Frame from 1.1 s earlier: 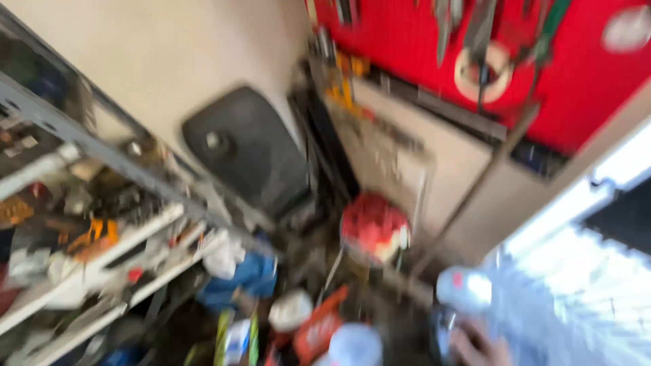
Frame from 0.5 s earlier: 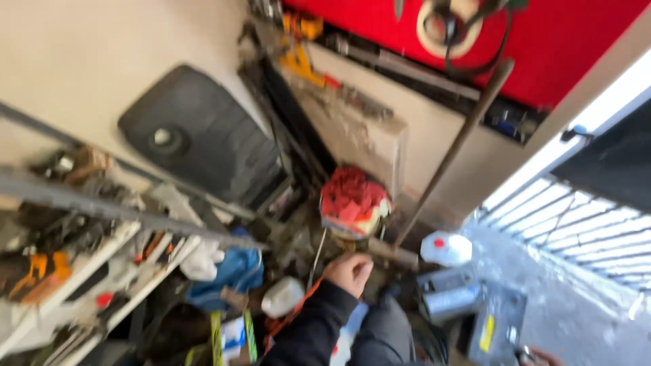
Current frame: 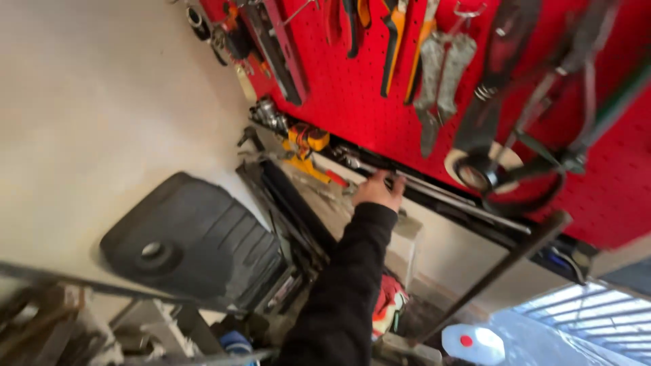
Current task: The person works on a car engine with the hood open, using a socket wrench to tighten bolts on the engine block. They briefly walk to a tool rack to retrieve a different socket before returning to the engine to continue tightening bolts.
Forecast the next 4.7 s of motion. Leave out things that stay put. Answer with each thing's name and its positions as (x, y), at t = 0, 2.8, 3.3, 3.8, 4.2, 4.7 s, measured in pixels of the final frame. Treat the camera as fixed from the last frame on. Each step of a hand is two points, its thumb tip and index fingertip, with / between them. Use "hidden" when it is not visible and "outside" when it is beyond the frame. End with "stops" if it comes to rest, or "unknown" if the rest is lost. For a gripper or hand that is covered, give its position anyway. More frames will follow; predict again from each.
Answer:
chrome socket extension bar: (407, 180) outside outside outside hidden hidden
left hand: (402, 178)/(390, 174) outside outside unknown

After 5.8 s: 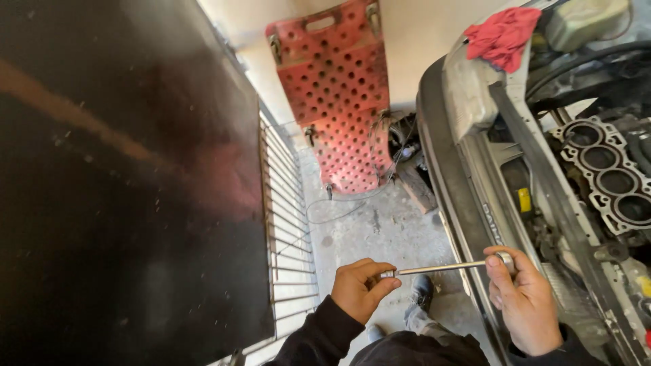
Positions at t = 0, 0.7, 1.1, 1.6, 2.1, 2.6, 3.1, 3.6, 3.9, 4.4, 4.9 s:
ratchet wrench with orange-black handle: (506, 262) (598, 215) outside outside outside outside outside outside outside outside outside
chrome socket extension bar: (437, 268) (531, 209) (608, 191) (627, 124) outside outside outside outside outside outside outside
left hand: (398, 284)/(394, 272) (501, 210)/(493, 209) (566, 189)/(566, 178) (594, 125)/(590, 127) outside outside outside (647, 132)/(647, 132) (644, 133)/(644, 133) (649, 133)/(647, 133) (645, 137)/(645, 137)
right hand: (492, 262)/(484, 255) (589, 210)/(583, 204) outside outside outside outside outside outside outside outside outside

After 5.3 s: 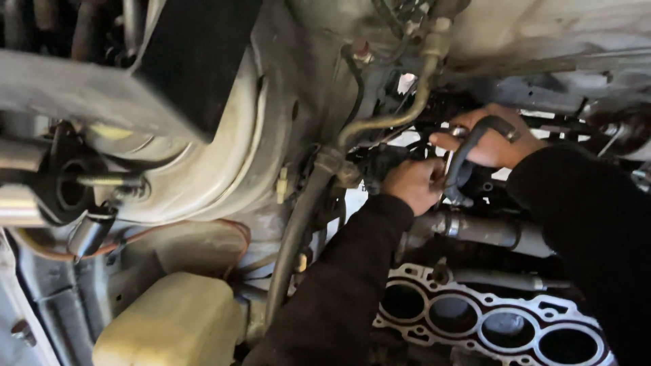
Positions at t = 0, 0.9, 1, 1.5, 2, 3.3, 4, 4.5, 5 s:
ratchet wrench with orange-black handle: (460, 132) (459, 133) (460, 135) (462, 132) (463, 135) (460, 130) (465, 137) (466, 131) (518, 138)
left hand: (444, 185)/(439, 180) (447, 182)/(445, 179) (449, 182)/(446, 178) (446, 183)/(444, 179) (450, 181)/(442, 180) (451, 157)/(449, 151) (455, 159)/(448, 160) (455, 154)/(447, 153) (458, 151)/(447, 153)
right hand: (436, 142)/(452, 135) (439, 141)/(455, 139) (445, 146)/(460, 137) (438, 152)/(480, 153) (441, 153)/(477, 150) (453, 145)/(458, 146) (492, 150)/(481, 149) (473, 139)/(464, 121) (512, 129)/(521, 111)

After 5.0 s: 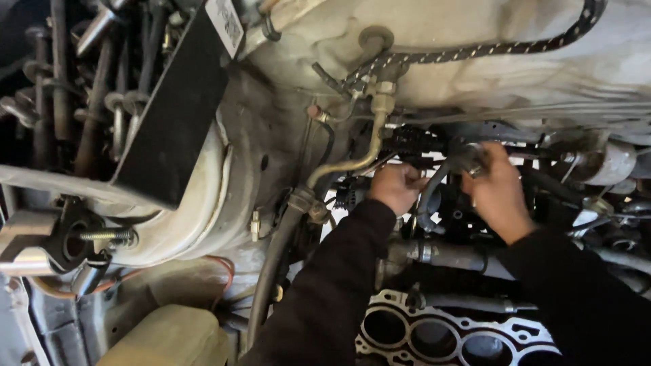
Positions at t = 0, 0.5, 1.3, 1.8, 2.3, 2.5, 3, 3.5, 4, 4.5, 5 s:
ratchet wrench with orange-black handle: (474, 171) (455, 208) (509, 233) (504, 232) (499, 233) (491, 243) (493, 244) (495, 240) (494, 243) (498, 231) (475, 218)
chrome socket extension bar: (418, 203) (415, 204) (416, 204) (414, 196) (411, 195) (410, 193) (413, 192) (411, 190) (412, 194) (413, 201) (412, 205)
curved black rubber hose: (437, 179) (433, 177) (513, 211) (508, 211) (496, 217) (482, 229) (484, 228) (487, 222) (492, 219) (496, 202) (467, 207)
left hand: (428, 182)/(419, 183) (418, 189)/(428, 166) (429, 185)/(426, 169) (426, 175)/(426, 166) (419, 169)/(422, 167) (425, 165)/(417, 169) (424, 165)/(425, 167) (422, 167)/(415, 169) (424, 164)/(425, 164) (419, 176)/(421, 176) (422, 174)/(422, 170)
right hand: (467, 164)/(474, 146) (427, 204)/(423, 185) (496, 196)/(504, 203) (496, 194)/(505, 201) (495, 198)/(516, 194) (489, 201)/(496, 204) (493, 198)/(495, 204) (493, 194)/(495, 203) (492, 198)/(502, 196) (479, 196)/(492, 201) (437, 222)/(449, 202)

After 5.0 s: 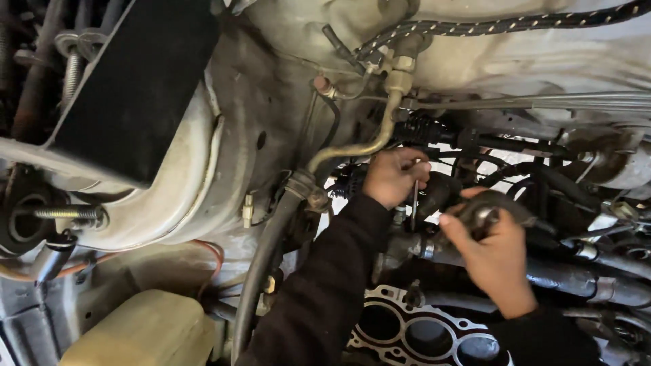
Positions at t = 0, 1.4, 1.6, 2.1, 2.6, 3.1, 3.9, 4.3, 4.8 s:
ratchet wrench with orange-black handle: (486, 219) (432, 154) (430, 156) (437, 162) (447, 160) (440, 163) (466, 177) (471, 178) (473, 173)
chrome socket extension bar: (415, 199) (423, 180) (422, 180) (418, 199) (418, 195) (419, 202) (417, 202) (420, 204) (422, 204)
curved black rubber hose: (478, 206) (439, 180) stops
left hand: (428, 166)/(428, 163) (429, 179)/(423, 169) (431, 181)/(428, 172) (432, 179)/(431, 152) (430, 182)/(430, 148) (433, 187)/(429, 148) (429, 188)/(423, 152) (434, 189)/(428, 187) (436, 186)/(429, 187)
right hand: (444, 220)/(458, 199) (439, 165)/(431, 147) (438, 169)/(428, 152) (449, 171)/(434, 152) (455, 179)/(446, 161) (449, 175)/(446, 163) (458, 184)/(462, 178) (459, 184)/(467, 175) (470, 179)/(469, 173)

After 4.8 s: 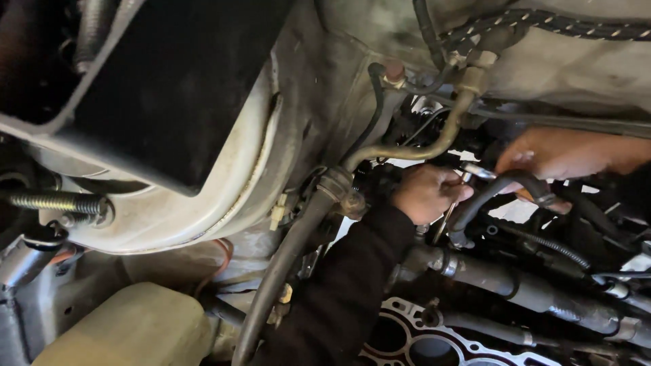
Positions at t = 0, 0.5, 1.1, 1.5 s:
ratchet wrench with orange-black handle: (509, 186) (503, 182) (467, 169) (480, 174)
right hand: (506, 191)/(503, 185) (492, 189)/(502, 182) (468, 178)/(454, 167) (476, 182)/(460, 166)

